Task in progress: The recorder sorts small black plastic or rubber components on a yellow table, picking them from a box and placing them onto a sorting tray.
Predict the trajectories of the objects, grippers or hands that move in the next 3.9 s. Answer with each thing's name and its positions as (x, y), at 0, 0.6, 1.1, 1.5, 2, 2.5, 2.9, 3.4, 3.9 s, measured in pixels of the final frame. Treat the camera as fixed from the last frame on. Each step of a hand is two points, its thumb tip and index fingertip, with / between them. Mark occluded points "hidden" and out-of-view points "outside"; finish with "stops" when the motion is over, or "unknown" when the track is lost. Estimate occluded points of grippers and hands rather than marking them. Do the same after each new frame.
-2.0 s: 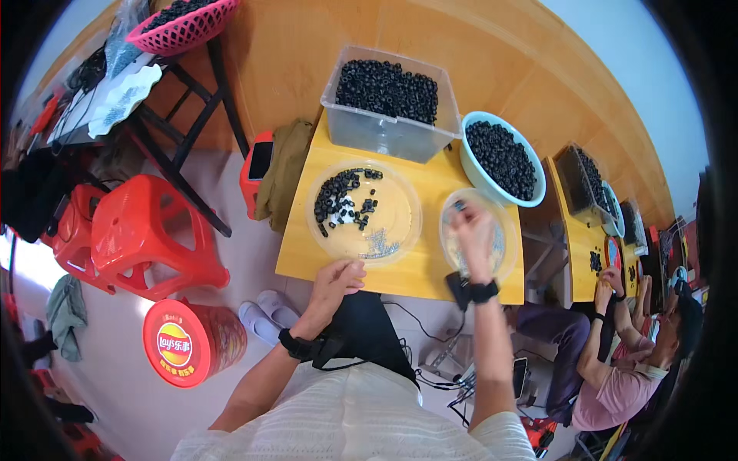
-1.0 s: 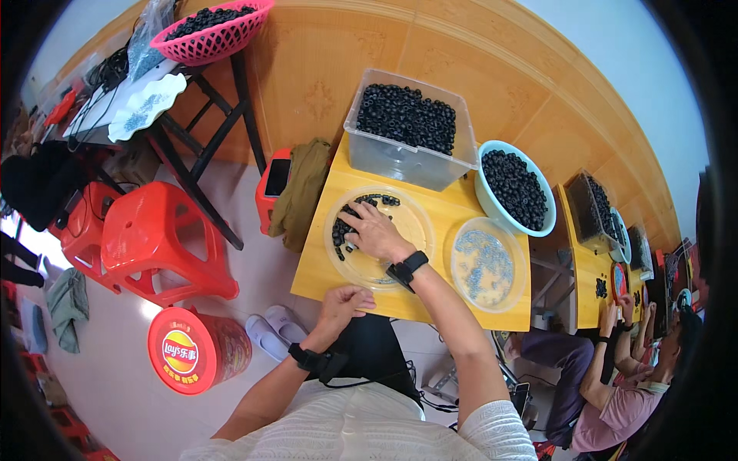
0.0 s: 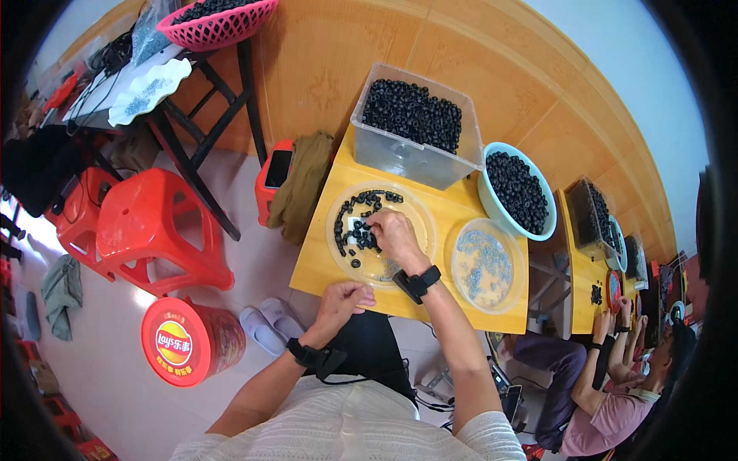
round black plastic cap: hidden hidden (391, 278) (376, 296) (365, 290) stops
right hand: (378, 226)/(371, 221) (373, 231)/(367, 224) (390, 285)/(389, 274) (380, 302)/(380, 288) (396, 274)/(395, 264) (390, 249)/(386, 247) (406, 232)/(406, 231) (414, 247)/(413, 239) (413, 249)/(412, 242)

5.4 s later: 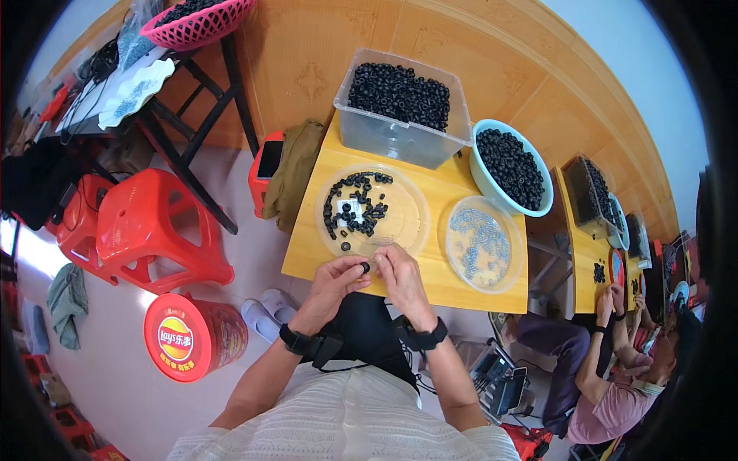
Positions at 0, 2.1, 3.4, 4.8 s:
round black plastic cap: (364, 267) (362, 259) (399, 274) (392, 274)
small black plastic insert: hidden (388, 239) (418, 268) (395, 274)
left hand: (359, 268)/(366, 260) (355, 262)/(363, 250) (394, 277)/(401, 265) (388, 281)/(391, 266)
right hand: (379, 259)/(379, 257) (391, 243)/(390, 239) (423, 272)/(419, 260) (405, 277)/(402, 264)

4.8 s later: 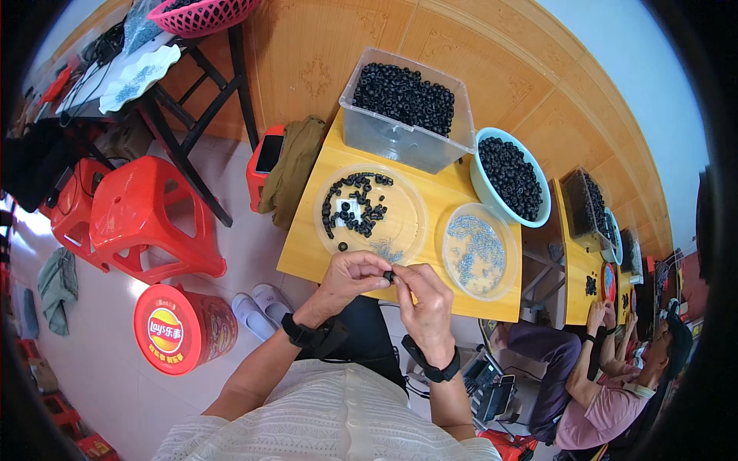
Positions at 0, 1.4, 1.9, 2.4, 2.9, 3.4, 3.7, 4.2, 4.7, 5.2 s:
round black plastic cap: (389, 277) (383, 264) (383, 267) (389, 266) (382, 274) (453, 223) hidden hidden hidden hidden
left hand: (384, 283)/(388, 269) (382, 269)/(379, 259) (381, 270)/(379, 262) (381, 264)/(381, 262) (379, 269)/(380, 283) (364, 260)/(371, 267) (363, 273)/(368, 279) stops
right hand: (402, 281)/(400, 268) (391, 276)/(392, 263) (384, 274)/(389, 263) (384, 274)/(394, 257) (382, 279)/(386, 264) (446, 229)/(446, 226) (518, 172)/(532, 160) (396, 218)/(391, 212) (388, 220)/(387, 213) (384, 220)/(385, 214)

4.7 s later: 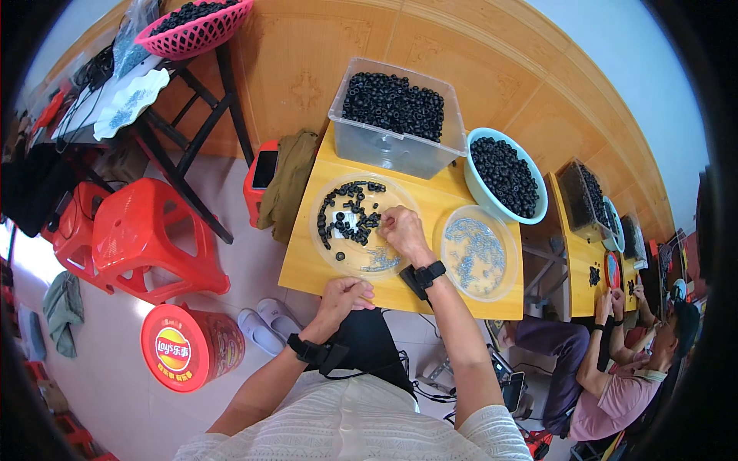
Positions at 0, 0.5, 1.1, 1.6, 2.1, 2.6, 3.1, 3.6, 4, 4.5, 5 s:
round black plastic cap: (340, 256) (340, 256) (340, 256) (340, 256) (340, 256) (340, 256) (340, 256) (350, 265) (359, 272) (371, 282) (383, 292)
left hand: (364, 283)/(370, 289) (365, 283)/(370, 288) (355, 274)/(367, 278) (368, 290)/(376, 291) (355, 266)/(385, 280) (348, 264)/(387, 280) (347, 260)/(384, 276) (337, 257)/(342, 252) (343, 251)/(345, 247) (364, 283)/(367, 272) (381, 296)/(383, 287)
right hand: (385, 228)/(384, 221) (381, 229)/(382, 223) (370, 284)/(371, 276) (377, 299)/(378, 289) (364, 301)/(365, 291) (356, 300)/(357, 290) (357, 297)/(358, 292) (368, 300)/(368, 292) (375, 300)/(374, 292) (379, 286)/(380, 281) (391, 293)/(393, 292)

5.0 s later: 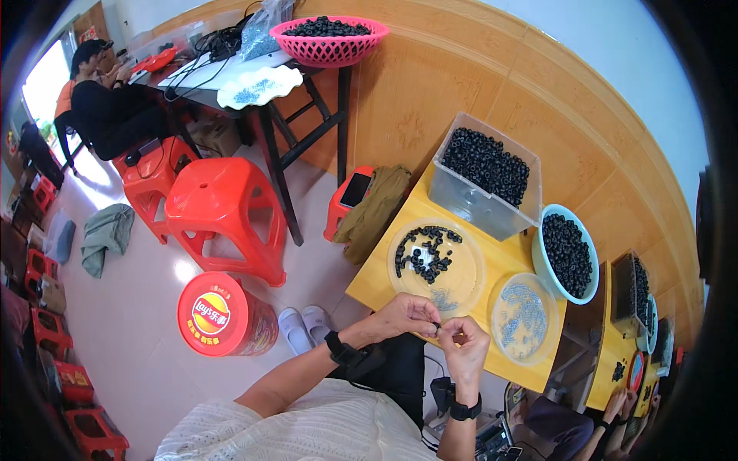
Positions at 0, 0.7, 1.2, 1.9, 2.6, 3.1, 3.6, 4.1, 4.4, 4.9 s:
round black plastic cap: (437, 326) (411, 318) (408, 321) (422, 327) (415, 325) (420, 321) (427, 330) (431, 325) stops
small black plastic insert: hidden hidden hidden hidden (461, 271) (456, 292) (442, 323) (439, 325) (435, 325) hidden
left hand: (433, 330)/(437, 323) (407, 325)/(411, 316) (402, 323)/(406, 314) (417, 330)/(423, 322) (410, 328)/(415, 321) (416, 324)/(420, 316) (421, 330)/(425, 322) (424, 328)/(429, 319) (425, 330)/(428, 320) (433, 329)/(436, 318)
right hand: (441, 331)/(444, 330) (469, 315)/(469, 311) (453, 292)/(453, 290) (443, 275)/(445, 264) (461, 275)/(461, 268) (459, 294)/(455, 287) (444, 328)/(443, 319) stops

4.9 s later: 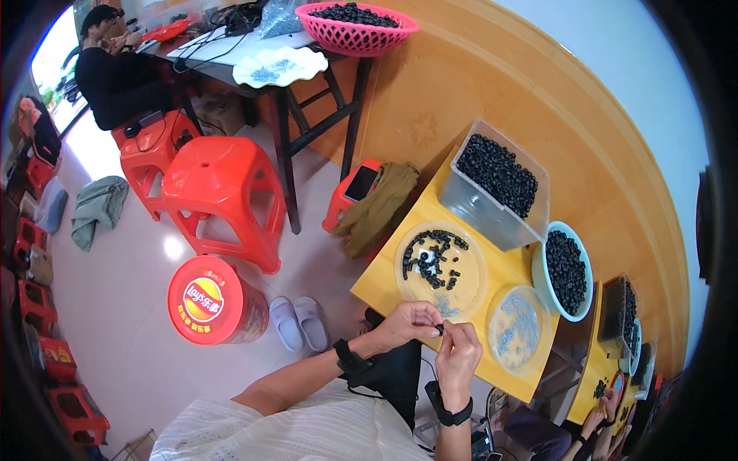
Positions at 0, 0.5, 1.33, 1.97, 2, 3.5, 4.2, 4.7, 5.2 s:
round black plastic cap: (439, 328) (441, 327) (430, 324) (434, 325) (434, 325) (431, 324) (435, 328) (438, 329) (416, 336)
left hand: (436, 333)/(440, 322) (438, 332)/(438, 324) (428, 329)/(428, 318) (429, 328)/(432, 318) (429, 327)/(431, 318) (426, 322)/(427, 331) (430, 328)/(437, 325) (434, 333)/(445, 330) (434, 316)/(444, 338)
right hand: (450, 335)/(448, 322) (450, 331)/(449, 325) (439, 329)/(438, 324) (436, 332)/(441, 319) (436, 333)/(442, 319) (430, 330)/(437, 323) (447, 330)/(424, 335) (444, 334)/(427, 333) (410, 340)/(414, 333)

